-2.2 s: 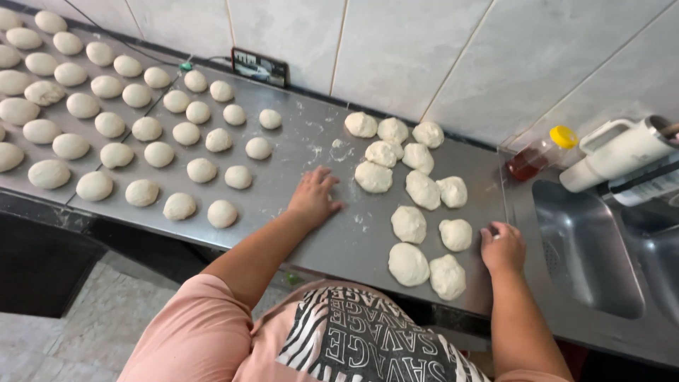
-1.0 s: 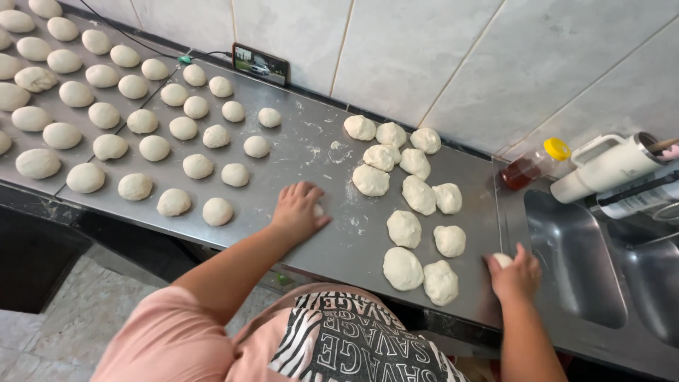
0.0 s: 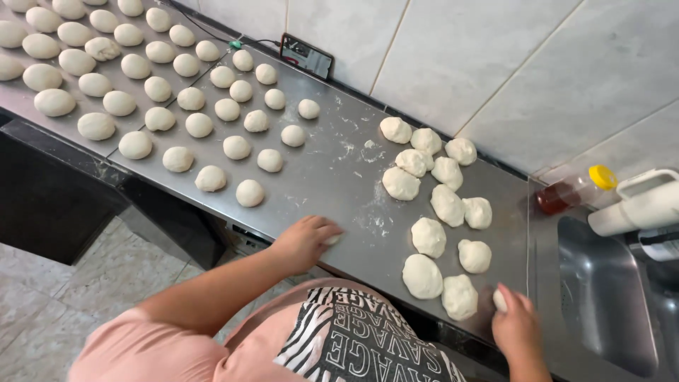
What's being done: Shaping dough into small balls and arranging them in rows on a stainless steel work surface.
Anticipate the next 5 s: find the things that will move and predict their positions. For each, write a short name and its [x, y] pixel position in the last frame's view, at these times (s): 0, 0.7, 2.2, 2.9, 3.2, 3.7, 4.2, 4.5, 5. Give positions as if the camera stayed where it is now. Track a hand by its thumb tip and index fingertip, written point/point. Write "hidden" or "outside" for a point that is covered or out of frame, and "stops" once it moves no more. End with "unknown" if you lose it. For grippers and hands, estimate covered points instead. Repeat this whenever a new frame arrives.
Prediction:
small dough ball: [331, 238] [325, 235] [308, 220] hidden hidden hidden hidden hidden hidden
small dough ball: [501, 300] [504, 309] [527, 278] [302, 177] [303, 176] [307, 181] [311, 183] [308, 187] [313, 178]
left hand: [327, 242]/[343, 231] [326, 244]/[335, 226] [305, 232]/[316, 210] [301, 232]/[304, 209] [306, 232]/[305, 198] [313, 209]/[294, 170] [316, 194]/[309, 171] [317, 199]/[309, 178] [315, 189]/[310, 174]
right hand: [504, 314]/[500, 286] [491, 309]/[508, 300] [511, 281]/[531, 274] [296, 185]/[304, 172] [296, 182]/[294, 157] [315, 196]/[312, 174] [312, 192]/[314, 166] [309, 190]/[311, 189] [319, 184]/[325, 173]

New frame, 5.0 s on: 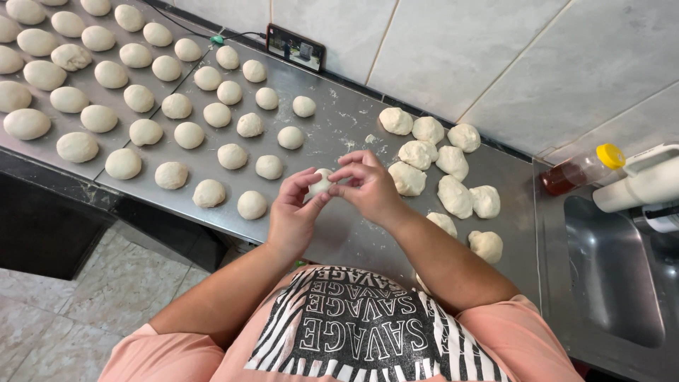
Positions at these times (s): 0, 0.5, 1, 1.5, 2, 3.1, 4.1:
piece of pale dough: [407, 178] [407, 178] [401, 177] [430, 214] [604, 331] [530, 273] [514, 287]
piece of pale dough: [396, 121] [396, 121] [396, 121] [399, 120] [400, 121] [367, 224] hidden
left hand: [325, 194]/[318, 178] [331, 185]/[333, 170] [351, 178]/[352, 159] [403, 120]/[389, 108] [401, 139]/[392, 115] [367, 238]/[364, 214] [362, 242]/[365, 230]
right hand: [329, 189]/[334, 176] [363, 173]/[361, 148] [403, 171]/[422, 178] [428, 229]/[435, 205] [613, 327]/[629, 334] [519, 277]/[537, 264] [504, 290]/[511, 283]

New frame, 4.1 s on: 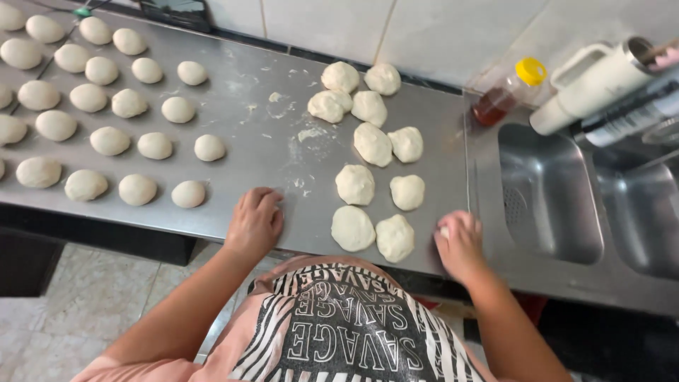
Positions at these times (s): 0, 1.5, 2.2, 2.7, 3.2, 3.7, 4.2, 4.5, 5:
piece of pale dough: [443, 230] [462, 212] [458, 183] [465, 205] [463, 225] [457, 234] [444, 208] [463, 210] [459, 232]
piece of pale dough: hidden hidden [275, 174] [268, 186] [257, 209] [268, 223] [280, 195] [265, 198] [265, 221]
left hand: [277, 211]/[278, 198] [283, 207]/[269, 199] [294, 180]/[272, 152] [283, 195]/[260, 182] [261, 225]/[248, 204] [263, 236]/[273, 212] [284, 215]/[288, 180] [278, 214]/[248, 192] [267, 238]/[265, 213]
right hand: [437, 235]/[443, 226] [448, 216]/[471, 196] [443, 181]/[457, 176] [453, 207]/[470, 186] [456, 236]/[472, 214] [452, 250]/[461, 223] [437, 221]/[445, 194] [452, 220]/[476, 199] [448, 241]/[462, 223]

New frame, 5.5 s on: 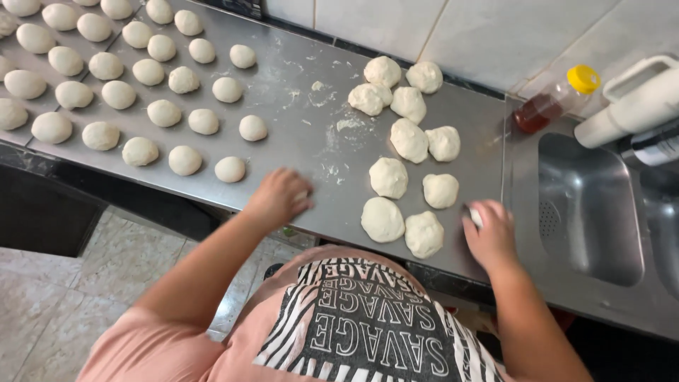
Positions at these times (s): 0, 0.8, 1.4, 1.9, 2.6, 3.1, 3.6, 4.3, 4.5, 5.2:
piece of pale dough: [475, 216] [480, 226] [479, 228] [479, 225] [477, 227] [478, 226] [473, 200] [485, 195] [482, 205] [491, 197]
piece of pale dough: [301, 195] [297, 187] [300, 169] [302, 156] [298, 156] [290, 178] [320, 135] hidden hidden [306, 161]
left hand: [312, 204]/[308, 192] [297, 211]/[305, 186] [322, 171]/[316, 160] [315, 164]/[303, 140] [313, 164]/[295, 138] [295, 194]/[286, 169] [335, 149]/[326, 122] [327, 155]/[318, 135] [324, 176]/[319, 161] [322, 172]/[323, 146]
right hand: [462, 221]/[472, 206] [468, 235]/[480, 210] [469, 235]/[479, 215] [468, 231]/[479, 213] [466, 233]/[478, 215] [472, 236]/[479, 214] [471, 204]/[470, 179] [466, 196]/[494, 170] [469, 205]/[474, 194] [486, 196]/[484, 185]

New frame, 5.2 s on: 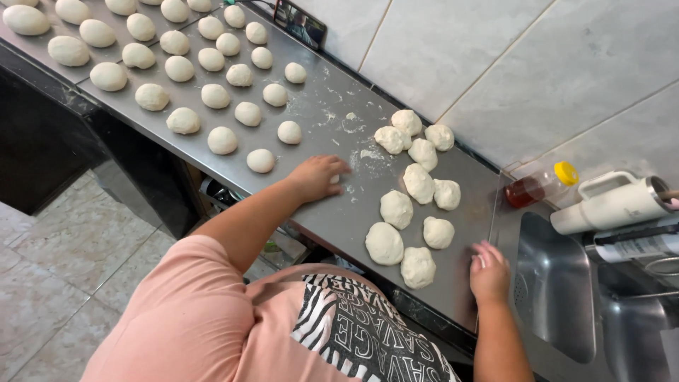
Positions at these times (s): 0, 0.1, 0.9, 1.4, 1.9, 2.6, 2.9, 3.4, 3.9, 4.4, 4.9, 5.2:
piece of pale dough: [480, 260] [475, 278] [469, 280] [476, 276] [455, 290] [454, 286] [447, 227] [358, 160] [352, 169] [361, 136] [351, 110] [325, 87]
piece of pale dough: [335, 178] [324, 194] [327, 197] [320, 201] [313, 205] [315, 113] [315, 104] stops
left hand: [341, 194]/[348, 172] [325, 211]/[338, 188] [325, 212]/[342, 195] [353, 203]/[351, 170] [306, 221]/[325, 207] [308, 127]/[325, 120] [351, 166]/[363, 156] [354, 210]/[381, 192] [353, 211]/[372, 200] [349, 168]/[363, 152] [351, 113]/[353, 94] [406, 142]/[390, 136]
right hand: [475, 258]/[475, 247] [466, 274]/[472, 266] [465, 278]/[467, 270] [477, 280]/[485, 272] [464, 300]/[468, 293] [462, 302]/[468, 303] [457, 259]/[465, 256] [360, 198]/[370, 186] [358, 193]/[357, 185] [371, 197]/[387, 178] [434, 256]/[435, 255] [439, 261]/[439, 259]

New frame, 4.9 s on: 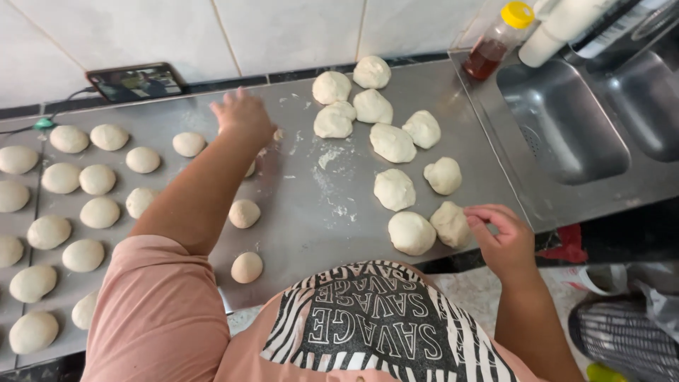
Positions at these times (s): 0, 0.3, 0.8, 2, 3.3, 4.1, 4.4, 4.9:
piece of pale dough: [276, 135] [231, 137] stops
lumpy piece of dough: [334, 120] [337, 123] [324, 150] [314, 213] [314, 224] [315, 203] [312, 201] [306, 197]
lumpy piece of dough: [331, 87] [331, 87] [331, 87] [487, 99] [499, 170] [476, 157] [477, 182] [467, 145]
left hand: [274, 124]/[257, 102] [345, 103]/[325, 106] [331, 170]/[319, 157] [316, 227]/[307, 218] [318, 199]/[291, 194] [321, 202]/[294, 192] [334, 234]/[327, 217] [320, 199]/[296, 199]
right hand: [470, 215]/[469, 213] [478, 217]/[477, 215] [412, 153]/[413, 146] [484, 109]/[498, 98] [503, 157]/[513, 143] [465, 135]/[478, 132] [474, 195]/[474, 173] [455, 153]/[460, 133]

